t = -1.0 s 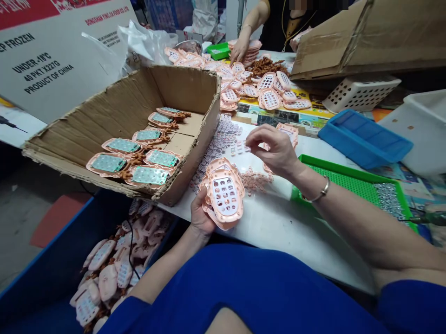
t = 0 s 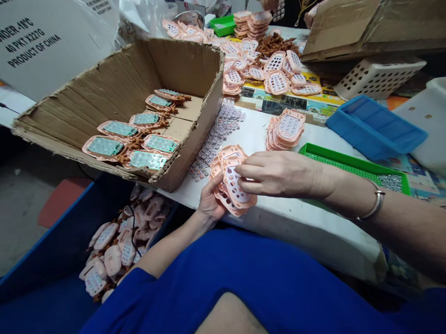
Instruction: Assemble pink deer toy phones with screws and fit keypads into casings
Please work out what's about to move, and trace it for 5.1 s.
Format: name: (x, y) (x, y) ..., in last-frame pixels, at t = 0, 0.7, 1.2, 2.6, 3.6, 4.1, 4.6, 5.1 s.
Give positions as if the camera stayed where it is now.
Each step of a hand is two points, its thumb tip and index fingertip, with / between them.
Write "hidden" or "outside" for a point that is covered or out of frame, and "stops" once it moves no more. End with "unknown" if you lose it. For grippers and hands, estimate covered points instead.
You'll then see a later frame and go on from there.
pink toy phone casing: (236, 186) (235, 182) (236, 182) (236, 174) (259, 147) (290, 123) stops
pink toy phone casing: hidden hidden hidden hidden (237, 167) (240, 167) (227, 170) (228, 172)
lilac keypad sheet: (236, 181) (234, 177) (234, 178) (236, 174) (259, 146) (290, 121) stops
left hand: (224, 170)/(230, 161) (224, 172)/(229, 163) (227, 176)/(228, 161) (220, 164)/(232, 159) (219, 162)/(229, 154) (219, 164)/(230, 156) (205, 168)/(217, 162) (209, 171)/(220, 163)
right hand: (244, 178)/(244, 185) (237, 189)/(233, 181) (239, 189)/(233, 184) (241, 188)/(245, 195) (271, 174)/(260, 172) (282, 134)/(277, 138) (238, 134)/(233, 138) (235, 123)/(230, 127)

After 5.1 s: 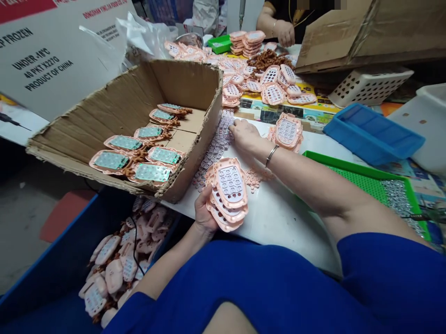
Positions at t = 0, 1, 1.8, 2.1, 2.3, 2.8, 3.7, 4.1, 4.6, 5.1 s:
stack of pink toy phone casings: (227, 198) (243, 207) (237, 203) (237, 201) (236, 198) (229, 193) (228, 192) (230, 193) stops
pink toy phone casing: (231, 183) (251, 194) (244, 190) (243, 186) (243, 181) (236, 178) (234, 177) (236, 178) stops
lilac keypad sheet: hidden (253, 190) (242, 186) (251, 180) (278, 175) (271, 216) stops
left hand: (212, 182)/(222, 174) (231, 185)/(239, 176) (228, 181)/(236, 172) (227, 181)/(236, 171) (223, 179)/(232, 169) (213, 173)/(221, 162) (213, 173)/(220, 163) (215, 172)/(221, 162) (219, 175)/(226, 166) (220, 178)/(232, 170)
right hand: (235, 134)/(231, 138) (250, 169)/(237, 176) (242, 194)/(247, 186) (253, 184)/(249, 183) (273, 190)/(267, 186) (272, 219)/(269, 214) (270, 175)/(267, 179) (265, 180)/(266, 184) (265, 182)/(262, 184) (240, 200)/(242, 198)

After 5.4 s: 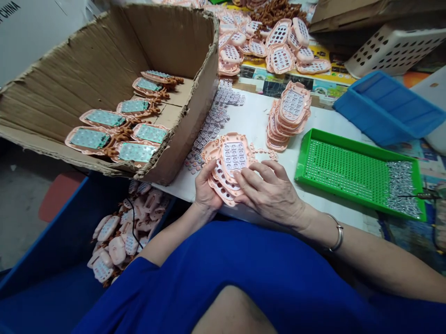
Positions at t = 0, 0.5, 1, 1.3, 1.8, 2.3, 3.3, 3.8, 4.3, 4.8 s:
stack of pink toy phone casings: (227, 174) (227, 181) (230, 178) (229, 179) (212, 177) (232, 181) (234, 184) (222, 181) (226, 179) (228, 177)
pink toy phone casing: (235, 159) (244, 157) (308, 84) (299, 97) stops
pink toy phone casing: hidden hidden (234, 175) (232, 175) (215, 173) (235, 179) (238, 181) (225, 177) (229, 176) (232, 173)
lilac keypad sheet: (267, 201) (267, 201) (267, 201) (267, 201) (263, 202) (285, 169) (238, 177) (226, 173) (228, 173) (232, 171)
left hand: (215, 158)/(225, 147) (218, 157)/(231, 147) (219, 155)/(231, 147) (219, 155)/(232, 148) (196, 151)/(208, 139) (220, 157)/(232, 150) (226, 159)/(241, 155) (208, 154)/(227, 148) (211, 153)/(227, 146) (218, 152)/(235, 145)
right hand: (235, 195)/(235, 175) (249, 185)/(247, 185) (301, 103)/(295, 113) (299, 113)/(289, 117) (257, 213)/(255, 195) (293, 155)/(279, 166) (245, 189)/(235, 185) (267, 145)/(263, 149) (263, 149)/(260, 153) (241, 181)/(239, 186)

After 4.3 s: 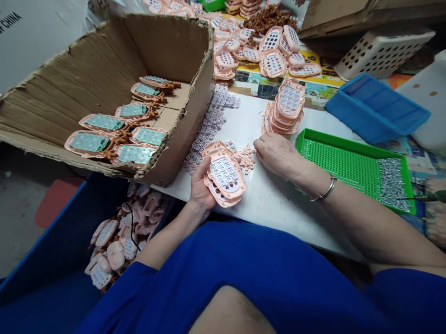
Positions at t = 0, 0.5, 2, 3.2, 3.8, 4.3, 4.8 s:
stack of pink toy phone casings: (224, 178) (226, 176) (225, 175) (225, 182) (227, 180) (221, 179) (226, 195)
pink toy phone casing: (226, 175) (229, 172) (229, 170) (232, 164) (235, 151) (250, 116) (251, 123)
pink toy phone casing: hidden hidden hidden hidden (228, 182) (222, 184) (221, 204)
lilac keypad sheet: (225, 172) (229, 170) (229, 168) (232, 162) (235, 149) (250, 114) (251, 116)
left hand: (209, 154)/(224, 146) (215, 153)/(232, 146) (212, 151)/(229, 145) (219, 156)/(227, 148) (217, 153)/(229, 142) (212, 158)/(224, 151) (215, 174)/(242, 178)
right hand: (259, 149)/(256, 153) (238, 179)/(236, 185) (243, 194)/(233, 193) (245, 183)/(238, 184) (250, 173)/(243, 174) (249, 123)/(246, 134) (231, 110)/(225, 111)

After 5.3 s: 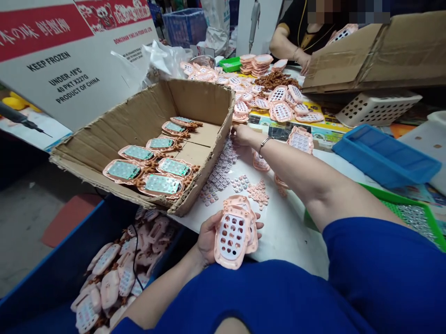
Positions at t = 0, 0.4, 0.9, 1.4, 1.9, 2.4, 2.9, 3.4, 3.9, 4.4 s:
stack of pink toy phone casings: (236, 232) (243, 235) (252, 253) (238, 222) (234, 208) (240, 204) (242, 205) (249, 206) (245, 206) (235, 204)
pink toy phone casing: (231, 238) (238, 241) (246, 259) (234, 227) (231, 211) (238, 208) (241, 208) (250, 215) (245, 213) (235, 208)
lilac keypad sheet: hidden hidden (229, 138) (257, 153) (284, 193) (279, 210) (273, 227) (255, 210) (248, 209) (235, 205)
left hand: (223, 212)/(253, 215) (229, 210)/(261, 214) (236, 236)/(277, 250) (227, 207)/(248, 202) (224, 191)/(241, 185) (233, 189)/(247, 183) (234, 190)/(248, 184) (239, 193)/(253, 187) (224, 194)/(255, 189) (219, 188)/(240, 181)

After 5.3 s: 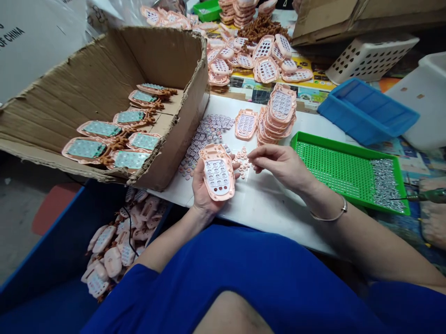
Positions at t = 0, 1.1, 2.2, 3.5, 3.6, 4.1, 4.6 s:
stack of pink toy phone casings: (217, 173) (216, 164) (208, 163) (220, 168) (221, 168) (223, 169) (223, 175)
pink toy phone casing: (219, 176) (217, 167) (237, 115) stops
lilac keypad sheet: (218, 173) (217, 166) hidden (242, 117) stops
left hand: (199, 155)/(222, 148) (193, 155)/(229, 147) (184, 155)/(207, 143) (196, 158)/(230, 147) (199, 159)/(232, 149) (201, 162)/(227, 149) (206, 166)/(226, 154)
right hand: (252, 161)/(249, 159) (230, 190)/(225, 189) (222, 129)/(221, 129) (230, 188)/(220, 186) (230, 186)/(220, 183) (229, 183)/(219, 179) (228, 190)/(215, 182)

